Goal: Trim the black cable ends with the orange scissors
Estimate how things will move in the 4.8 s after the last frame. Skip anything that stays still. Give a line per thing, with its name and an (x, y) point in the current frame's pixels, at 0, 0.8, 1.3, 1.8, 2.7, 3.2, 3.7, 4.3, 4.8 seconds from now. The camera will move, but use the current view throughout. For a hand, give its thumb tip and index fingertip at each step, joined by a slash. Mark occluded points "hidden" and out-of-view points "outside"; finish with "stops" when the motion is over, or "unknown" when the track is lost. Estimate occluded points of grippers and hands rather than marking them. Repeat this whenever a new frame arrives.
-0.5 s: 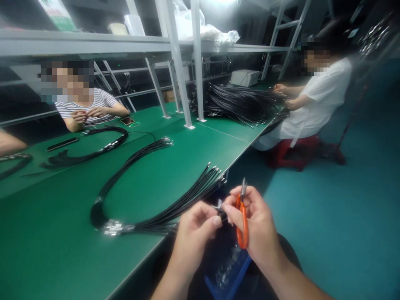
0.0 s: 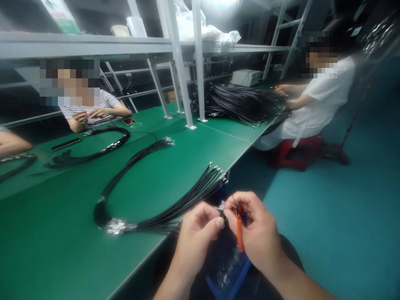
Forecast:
orange-handled scissors: (239, 227) (235, 224) (237, 222) (242, 238) (240, 238) (243, 239) (243, 238) (242, 234) (244, 242)
bunch of black cables with metal tips: (148, 227) (145, 230) (144, 225) (148, 221) (154, 218) (153, 219) (156, 217) (159, 215) (154, 218)
left hand: (281, 219)/(274, 226) (275, 219)/(280, 216) (270, 210)/(272, 211) (271, 210)/(273, 212) (274, 211)/(276, 213) (274, 208)/(275, 208) (274, 210)/(274, 213) stops
right hand: (283, 212)/(286, 206) (285, 216)/(284, 207) (288, 220)/(289, 206) (282, 231)/(275, 234) (275, 226)/(275, 233) (278, 234)/(279, 237) (276, 221)/(278, 234) (275, 221)/(278, 234) (280, 240)/(280, 237)

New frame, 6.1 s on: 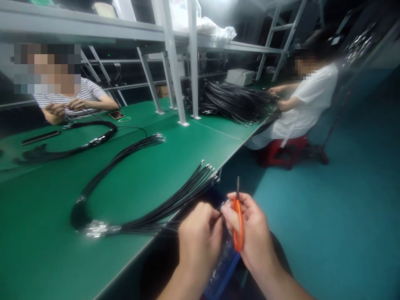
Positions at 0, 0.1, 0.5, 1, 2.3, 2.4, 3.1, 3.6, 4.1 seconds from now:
orange-handled scissors: (238, 218) (239, 222) (236, 224) (249, 239) (215, 223) (212, 229) (250, 206) (248, 211) (239, 214)
bunch of black cables with metal tips: (134, 227) (134, 228) (133, 228) (121, 234) (106, 242) (109, 241) (141, 218) (146, 218) (141, 220)
left hand: (274, 217)/(274, 226) (274, 216)/(273, 225) (273, 216)/(272, 224) (271, 215)/(265, 218) (248, 214)/(250, 212) (243, 211)/(245, 210) (284, 206)/(285, 209) (284, 216)/(283, 222) (281, 215)/(278, 215)
right hand: (279, 207)/(287, 199) (280, 210)/(287, 200) (279, 214)/(286, 204) (293, 235)/(278, 234) (273, 212)/(271, 205) (269, 217)/(269, 214) (293, 201)/(297, 194) (289, 204)/(295, 196) (282, 209)/(288, 201)

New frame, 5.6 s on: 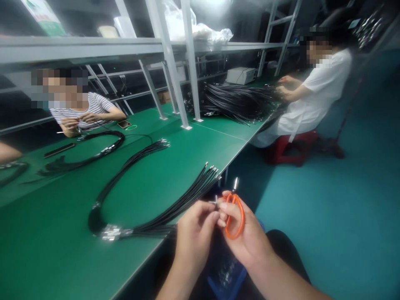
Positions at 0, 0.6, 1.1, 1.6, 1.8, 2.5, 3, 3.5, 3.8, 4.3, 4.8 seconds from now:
orange-handled scissors: (234, 212) (238, 213) (231, 224) (237, 243) (236, 241) (237, 239) (242, 243) (243, 240) (255, 230) (251, 222) (259, 229)
bunch of black cables with metal tips: (143, 231) (141, 230) (139, 232) (140, 229) (144, 228) (149, 225) (149, 225) (153, 223) (154, 224) (157, 227) (154, 228)
left hand: (273, 214)/(275, 217) (274, 215)/(271, 222) (270, 213)/(269, 218) (267, 210)/(268, 211) (271, 213)/(270, 214) (274, 213)/(274, 214) (273, 213)/(272, 214) (273, 211)/(275, 213) (276, 211)/(279, 214) (281, 215)/(281, 224) (278, 213)/(276, 219)
right hand: (279, 204)/(282, 195) (279, 206)/(288, 193) (282, 216)/(284, 203) (270, 238)/(271, 235) (269, 231)/(270, 230) (270, 228)/(273, 232) (275, 236)/(277, 235) (277, 232)/(280, 235) (286, 222)/(292, 213) (287, 211)/(295, 200) (290, 221)/(291, 207)

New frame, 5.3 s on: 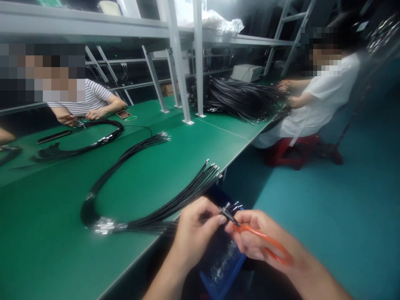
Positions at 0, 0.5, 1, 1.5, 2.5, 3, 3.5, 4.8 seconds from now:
orange-handled scissors: (256, 237) (256, 239) (230, 228) (235, 224) (215, 234) (248, 214) (258, 207) (254, 246)
bunch of black cables with metal tips: (139, 226) (133, 231) (127, 229) (128, 226) (121, 229) (136, 225) (155, 215) (64, 290)
left hand: (280, 217)/(276, 223) (288, 229)/(288, 234) (246, 201)/(248, 203) (245, 198)/(247, 199) (242, 194)/(239, 195) (289, 203)/(293, 203) (292, 216)/(293, 222) (288, 224)/(280, 222)
right hand: (294, 240)/(285, 233) (291, 231)/(291, 217) (282, 221)/(280, 219) (287, 216)/(286, 212) (269, 225)/(271, 222) (294, 206)/(296, 200) (303, 203)/(309, 195) (286, 223)/(290, 209)

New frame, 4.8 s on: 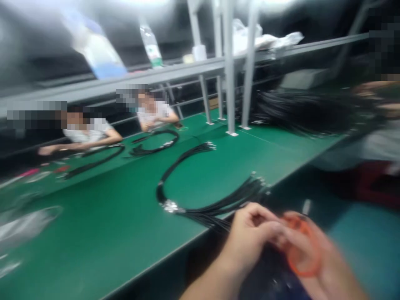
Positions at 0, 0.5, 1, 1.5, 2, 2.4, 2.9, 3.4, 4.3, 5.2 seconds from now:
orange-handled scissors: (303, 242) (300, 237) (297, 232) (288, 207) (287, 205) (292, 207) (288, 208) (284, 212) (287, 235) (288, 229)
bunch of black cables with metal tips: (200, 217) (194, 250) (197, 218) (226, 196) (225, 195) (224, 196) (226, 195) (225, 195) (225, 193) (230, 191)
left hand: (344, 229)/(334, 226) (352, 237)/(345, 232) (320, 215)/(333, 210) (314, 209)/(322, 209) (328, 220)/(329, 225) (328, 218)/(324, 222) (328, 222)/(326, 226) (329, 221)/(326, 224) (318, 213)/(318, 214) (324, 218)/(325, 220)

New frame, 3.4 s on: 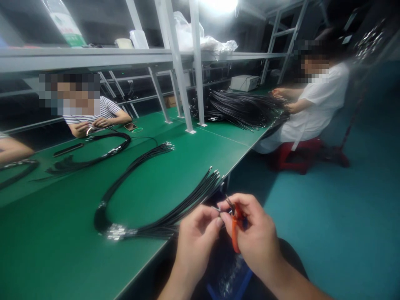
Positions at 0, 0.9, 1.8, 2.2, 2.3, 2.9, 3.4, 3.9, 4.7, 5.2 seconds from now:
orange-handled scissors: (235, 225) (240, 250) (243, 241) (246, 249) (246, 249) (248, 255) (250, 250) (246, 220) (258, 240) (260, 245)
bunch of black cables with metal tips: (146, 232) (145, 230) (157, 223) (153, 224) (155, 224) (159, 222) (156, 227) (159, 227) (154, 230) (156, 229)
left hand: (279, 219)/(277, 223) (270, 214)/(270, 214) (276, 216)/(277, 217) (273, 215)/(274, 216) (274, 215)/(276, 218) (276, 214)/(280, 211) (276, 215)/(279, 217) (282, 216)/(283, 223) (279, 217)/(277, 220) (280, 217)/(277, 219)
right hand: (281, 216)/(284, 205) (276, 248)/(275, 242) (277, 232)/(278, 234) (280, 249)/(281, 243) (278, 247)/(281, 240) (282, 254)/(283, 244) (282, 249)/(283, 243) (285, 209)/(294, 200) (294, 239)/(285, 234) (293, 243)/(290, 236)

